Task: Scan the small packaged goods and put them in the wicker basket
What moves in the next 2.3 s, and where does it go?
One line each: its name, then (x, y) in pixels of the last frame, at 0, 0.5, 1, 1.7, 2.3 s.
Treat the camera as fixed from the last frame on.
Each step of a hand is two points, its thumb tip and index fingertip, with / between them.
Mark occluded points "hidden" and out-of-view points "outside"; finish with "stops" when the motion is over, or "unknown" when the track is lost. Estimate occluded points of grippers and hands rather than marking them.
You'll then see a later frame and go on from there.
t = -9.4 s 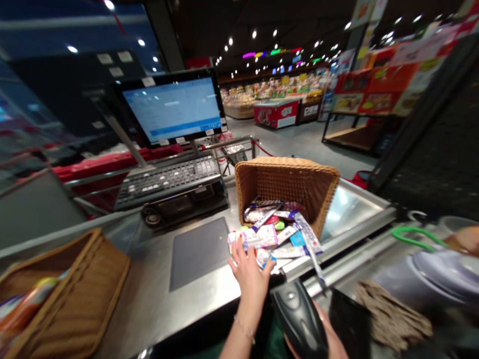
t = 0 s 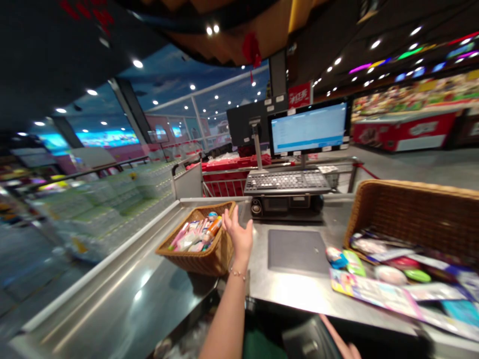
left hand: (248, 220)/(238, 206) (271, 226)/(263, 210) (296, 236)/(290, 217) (343, 267)/(340, 244) (373, 301)/(376, 304)

